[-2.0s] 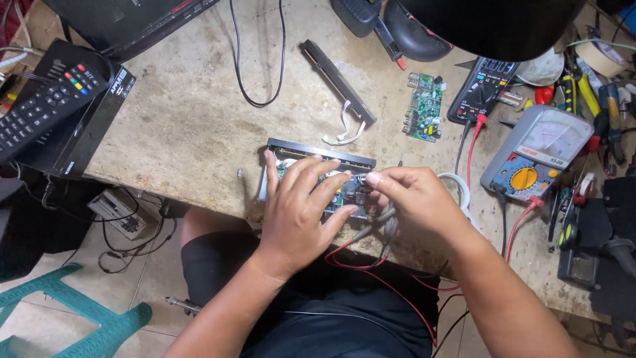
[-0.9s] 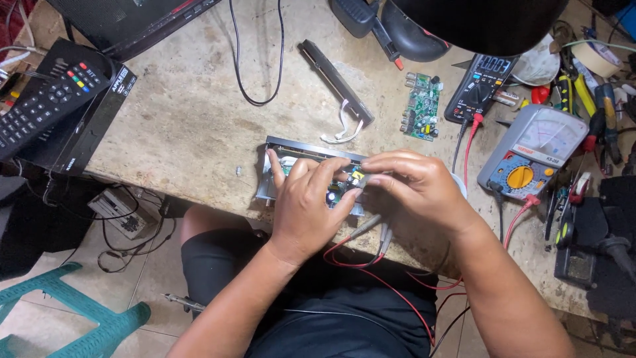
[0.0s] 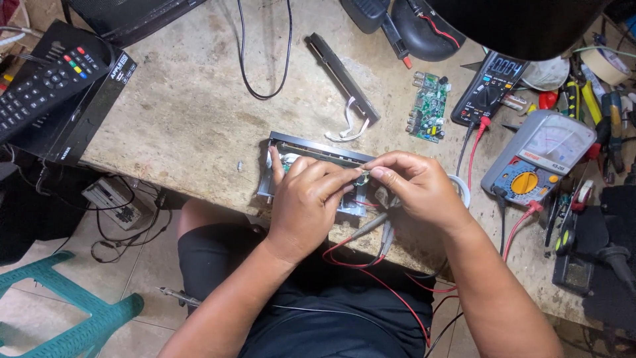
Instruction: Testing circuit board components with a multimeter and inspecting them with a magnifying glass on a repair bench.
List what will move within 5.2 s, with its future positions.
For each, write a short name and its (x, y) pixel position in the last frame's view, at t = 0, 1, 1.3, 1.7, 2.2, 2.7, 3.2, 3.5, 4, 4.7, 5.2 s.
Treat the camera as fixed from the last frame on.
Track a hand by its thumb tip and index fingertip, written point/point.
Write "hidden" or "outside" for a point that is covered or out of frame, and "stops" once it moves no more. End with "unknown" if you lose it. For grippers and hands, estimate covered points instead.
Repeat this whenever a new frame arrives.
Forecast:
small circuit board with yellow transformer: (359, 178) (356, 184) (356, 185) (357, 184) (356, 187) (355, 189) (353, 188) (354, 186) (353, 190) (365, 185) (366, 191)
left hand: (352, 185)/(357, 175) (360, 199)/(349, 169) (358, 198)/(349, 170) (355, 197)/(349, 176) (354, 199)/(350, 180) (352, 201)/(349, 185) (349, 199)/(340, 178) (354, 203)/(339, 170) (351, 211)/(329, 170) (358, 205)/(318, 156) (369, 215)/(351, 164)
right hand: (372, 169)/(364, 167) (369, 191)/(367, 183) (367, 195)/(368, 188) (366, 192)/(371, 179) (364, 199)/(362, 168) (364, 201)/(365, 169) (364, 196)/(361, 180) (366, 190)/(361, 176) (370, 204)/(363, 197) (380, 200)/(378, 191) (376, 211)/(375, 197)

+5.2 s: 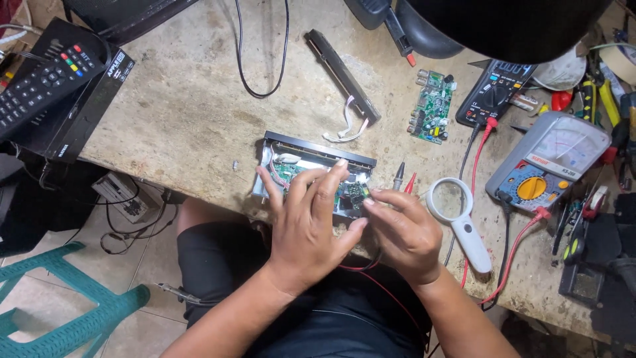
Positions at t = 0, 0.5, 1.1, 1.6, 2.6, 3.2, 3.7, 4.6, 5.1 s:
small circuit board with yellow transformer: (359, 194) (357, 194) (349, 186) (350, 186) (349, 187) (345, 190) (343, 186) (342, 189) (347, 186)
left hand: (362, 218)/(342, 166) (357, 204)/(348, 165) (347, 202)/(332, 159) (348, 202)/(326, 151) (349, 204)/(340, 161) (350, 204)/(347, 185) (348, 201)/(346, 179) (350, 194)/(346, 183) (351, 197)/(344, 187)
right hand: (370, 214)/(368, 201) (372, 210)/(374, 188) (357, 201)/(358, 190) (364, 199)/(360, 190) (359, 194)/(359, 187) (359, 186)/(355, 193) (356, 186)/(354, 184) (357, 185)/(357, 184) (359, 193)/(359, 185)

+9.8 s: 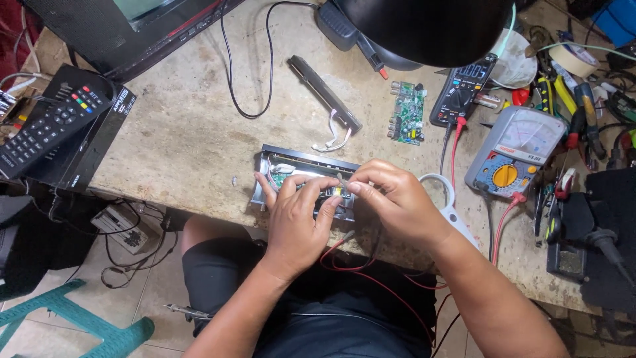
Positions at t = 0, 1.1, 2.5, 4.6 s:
left hand: (338, 197)/(335, 184) (333, 202)/(315, 189) (344, 208)/(336, 195) unknown
right hand: (352, 183)/(346, 188) (343, 196)/(331, 193) (352, 205)/(347, 199) (576, 89)/(575, 101)

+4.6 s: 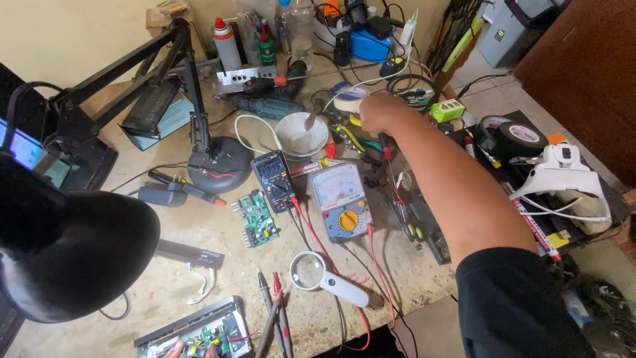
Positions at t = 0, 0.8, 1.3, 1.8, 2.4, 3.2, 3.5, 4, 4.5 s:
small circuit board with yellow transformer: hidden hidden hidden (196, 352) (197, 351) outside stops
pliers with blue and yellow handles: hidden hidden hidden (417, 64) (522, 134) (270, 323) (252, 324) (250, 333) (261, 331)
right hand: (361, 122)/(370, 126) (395, 103)/(396, 98) (385, 99)/(395, 95) (451, 36)/(428, 38) (508, 149)/(462, 128) (271, 351)/(297, 342) (256, 354)/(282, 340) outside/(253, 316) (254, 347)/(269, 352)

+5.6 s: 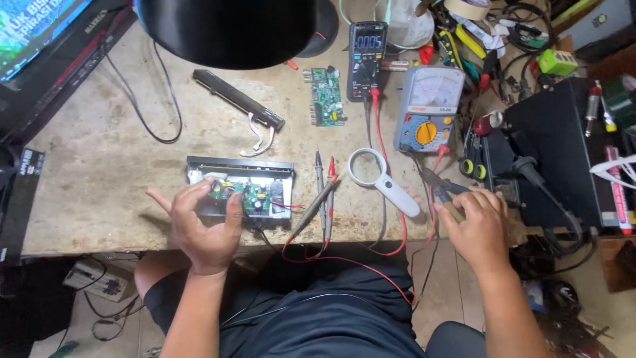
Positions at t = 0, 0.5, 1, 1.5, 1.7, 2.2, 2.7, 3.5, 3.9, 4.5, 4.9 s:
small circuit board with yellow transformer: (226, 189) (235, 192) (228, 199) (213, 208) (221, 207) (219, 201) (225, 199) (225, 196) (226, 194) stops
open set-top box chassis with green mainboard: (240, 188) (240, 188) (236, 188) (203, 190) stops
left hand: (241, 192)/(213, 190) (250, 198)/(218, 188) (242, 206)/(212, 203) (231, 212)/(201, 215) (237, 208)/(206, 212) (236, 204)/(204, 201) (242, 203)/(209, 187) (237, 204)/(207, 192) (237, 203)/(207, 193) (232, 200)/(213, 189) (236, 200)/(213, 187)
right hand: (439, 209)/(457, 206) (318, 214)/(315, 195) (286, 225)/(285, 167) (259, 210)/(248, 180) (242, 211)/(236, 203) (238, 198)/(231, 195) (241, 192)/(241, 194) (240, 188)/(241, 191) (243, 187)/(242, 190) (244, 195)/(239, 192) (241, 193)/(232, 183)

